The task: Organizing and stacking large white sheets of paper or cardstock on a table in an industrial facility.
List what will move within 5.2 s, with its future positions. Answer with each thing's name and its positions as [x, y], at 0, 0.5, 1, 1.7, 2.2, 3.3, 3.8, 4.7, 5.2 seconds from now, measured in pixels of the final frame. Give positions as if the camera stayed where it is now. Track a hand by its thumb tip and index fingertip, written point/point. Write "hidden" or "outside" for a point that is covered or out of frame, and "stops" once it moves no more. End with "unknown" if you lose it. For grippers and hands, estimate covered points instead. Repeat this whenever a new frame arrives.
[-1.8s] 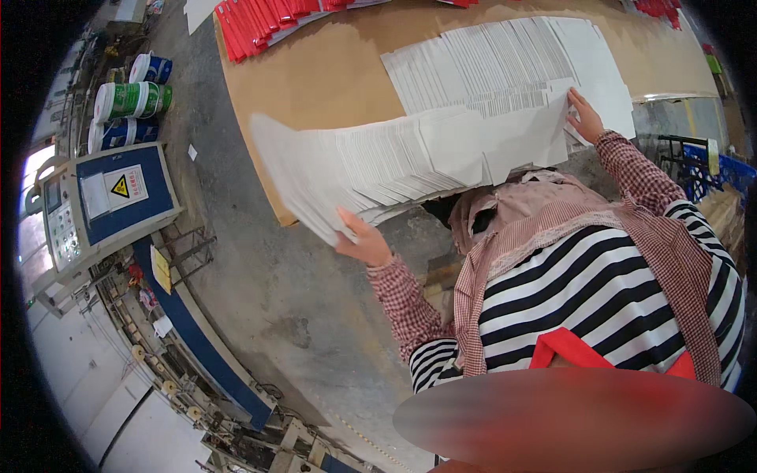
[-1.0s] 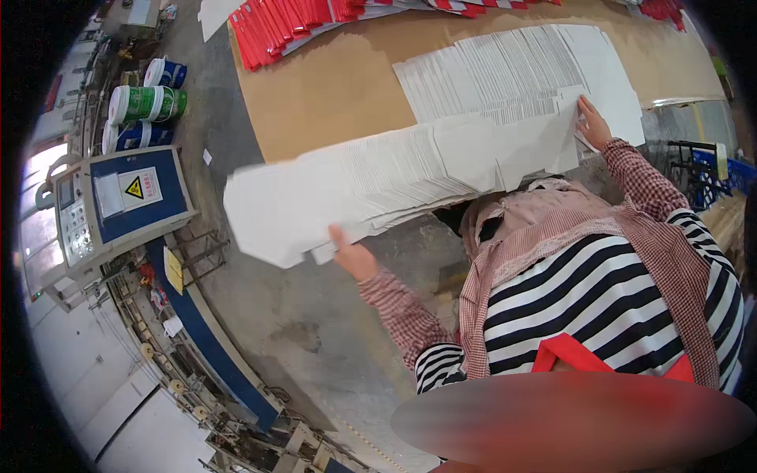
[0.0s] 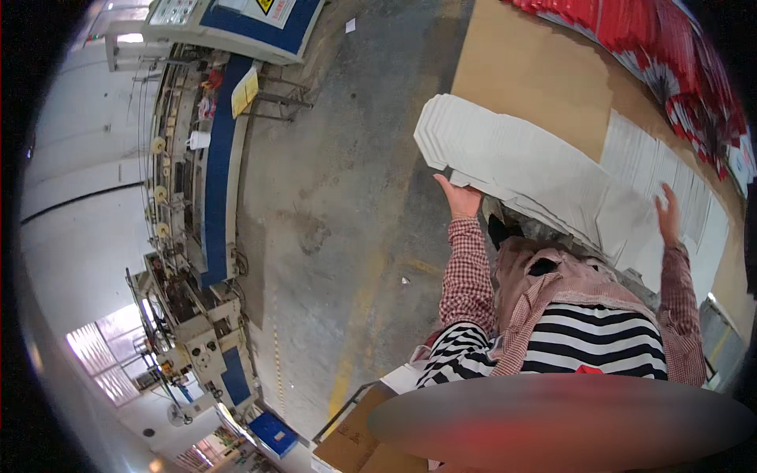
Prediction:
fanned stack of white die-cut cardstock: [546, 177] [528, 178] [522, 174] [523, 181] [528, 176] [516, 171] [519, 180] [542, 184] [533, 182]
left hand: [431, 176]/[457, 158] [449, 155]/[465, 153] [456, 154]/[465, 153] [453, 154]/[455, 168] [457, 151]/[457, 167] [437, 154]/[449, 152] [437, 152]/[453, 145] [484, 180]/[495, 181] [474, 177]/[486, 176]
right hand: [658, 199]/[663, 185] [477, 114]/[467, 105] [476, 108]/[482, 105] [491, 125]/[503, 120] [496, 128]/[502, 119] [476, 107]/[490, 110] [472, 117]/[485, 118] [524, 138]/[529, 131] [513, 132]/[523, 133]

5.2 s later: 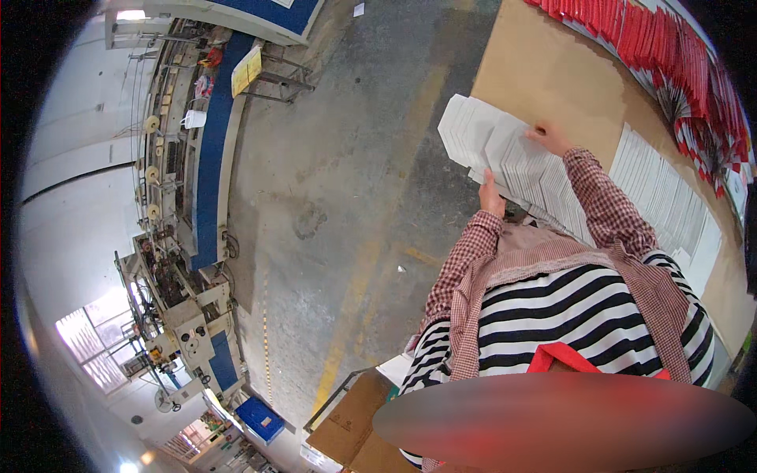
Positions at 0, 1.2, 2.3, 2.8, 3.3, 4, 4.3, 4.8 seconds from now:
fanned stack of white die-cut cardstock: [544, 181] [545, 181] [548, 182] [541, 185] [543, 180] [556, 188] [568, 199] [574, 207]
left hand: [486, 170]/[496, 170] [498, 173]/[495, 178] [495, 170]/[499, 173] [495, 166]/[498, 183] [502, 168]/[513, 172] [493, 146]/[480, 144] [492, 148]/[497, 153] [474, 176]/[505, 168]
right hand: [529, 130]/[539, 132] [541, 134]/[548, 136] [533, 127]/[541, 129] [500, 96]/[499, 91] [498, 93]/[495, 90] [652, 217]/[655, 208] [662, 276]/[670, 270] [646, 276]/[656, 267]

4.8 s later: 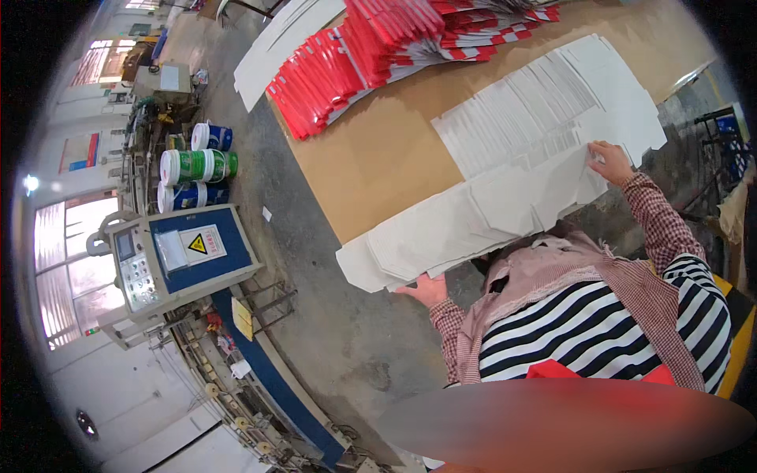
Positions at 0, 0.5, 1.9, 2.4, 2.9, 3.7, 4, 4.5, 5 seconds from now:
fanned stack of white die-cut cardstock: [475, 220] [501, 204] [493, 207] [480, 213] [484, 208] [484, 212] [464, 214] [464, 214] [444, 224]
left hand: [396, 287]/[413, 255] [477, 161]/[459, 148] [429, 109]/[434, 107] [440, 105]/[446, 103] [449, 104]/[453, 104] [452, 100]/[454, 98] [414, 130]/[404, 120] [400, 294]/[401, 294] [379, 281]/[381, 266]
right hand: [594, 163]/[592, 143] [603, 207]/[592, 209] [535, 226]/[534, 209] [548, 221]/[547, 207] [590, 203]/[563, 191] [593, 205]/[566, 191] [614, 218]/[596, 216] [498, 126]/[490, 119] [359, 238]/[345, 238]

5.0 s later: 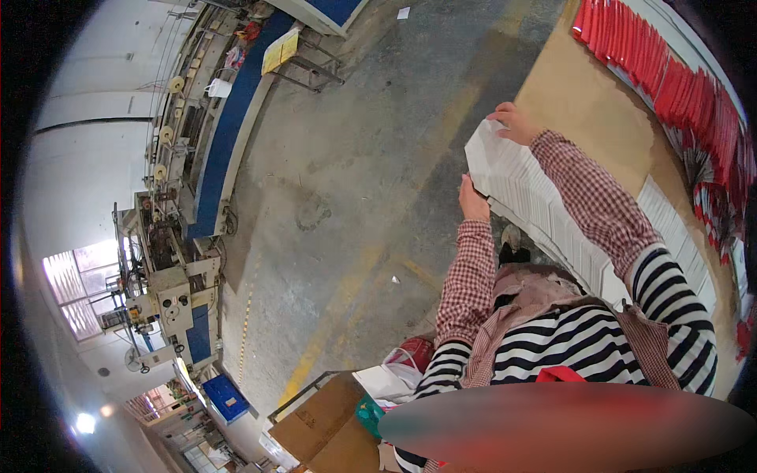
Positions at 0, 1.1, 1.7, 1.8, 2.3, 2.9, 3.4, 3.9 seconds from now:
fanned stack of white die-cut cardstock: [544, 213] [540, 206] [538, 209] [535, 210] [544, 211] [552, 214] [551, 214] [557, 225]
left hand: [465, 176]/[476, 168] [463, 167]/[472, 170] [466, 170]/[473, 178] [463, 170]/[469, 176] [469, 183]/[473, 184] [506, 200]/[495, 214] [518, 188]/[509, 175] [504, 188]/[511, 185]
right hand: [501, 133]/[493, 118] [504, 133]/[514, 135] [506, 135]/[513, 132] [503, 136]/[510, 133] [535, 142]/[542, 141] [555, 164]/[559, 154] [560, 172]/[568, 174] [555, 171]/[555, 168]

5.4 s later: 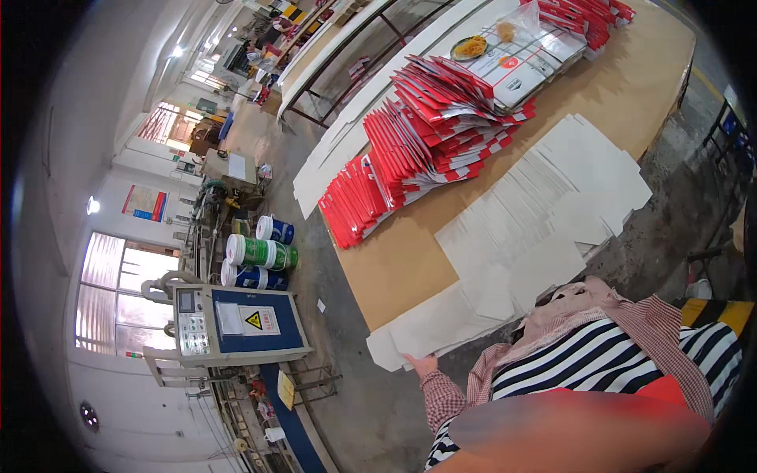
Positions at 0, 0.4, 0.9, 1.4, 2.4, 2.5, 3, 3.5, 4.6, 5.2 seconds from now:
fanned stack of white die-cut cardstock: [479, 300] [476, 307] [477, 309] [478, 303] [487, 295] [488, 292] [484, 296] [485, 293] [495, 291] [491, 291]
left hand: [403, 355]/[413, 342] [400, 361]/[406, 344] [439, 353]/[448, 331] [459, 339]/[455, 333] [449, 335]/[450, 332] [451, 330]/[449, 334] [448, 334]/[450, 336] [450, 326]/[443, 327] [446, 331]/[451, 328] [456, 328]/[452, 329]
right hand: [583, 285]/[582, 282] [623, 286]/[624, 282] [574, 239]/[566, 223] [577, 241]/[568, 226] [584, 235]/[574, 221] [587, 232]/[578, 218] [590, 231]/[580, 216] [598, 222]/[587, 207] [600, 218]/[589, 201] [605, 216]/[595, 199]

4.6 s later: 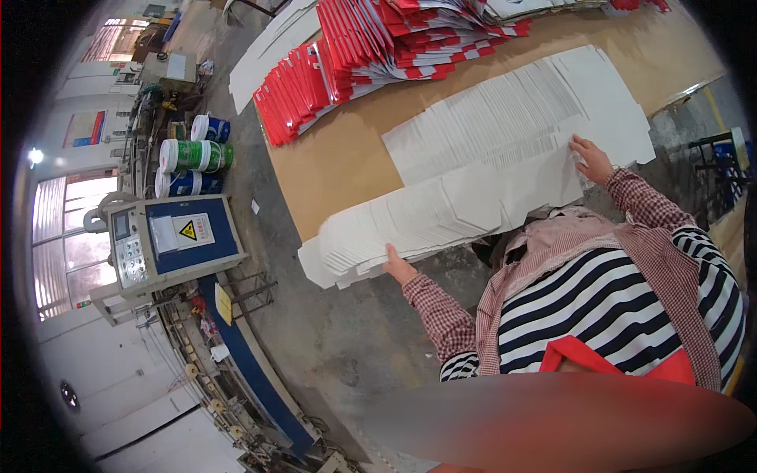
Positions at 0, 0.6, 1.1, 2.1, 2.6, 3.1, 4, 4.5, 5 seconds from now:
fanned stack of white die-cut cardstock: [450, 208] [446, 207] [447, 208] [451, 211] [443, 196] [416, 212] [405, 227] [398, 235] [396, 239]
left hand: [388, 244]/[394, 240] [400, 244]/[395, 243] [399, 243]/[397, 246] [395, 249]/[400, 249] [401, 236]/[412, 230] [416, 236]/[433, 227] [414, 240]/[438, 234] [362, 279]/[366, 276] [361, 265]/[371, 256]
right hand: [581, 164]/[573, 143] [587, 165]/[581, 143] [588, 164]/[583, 143] [593, 163]/[589, 142] [599, 141]/[594, 123] [427, 177]/[410, 173] [352, 217]/[345, 212] [337, 227]/[334, 222] [341, 232]/[335, 226]

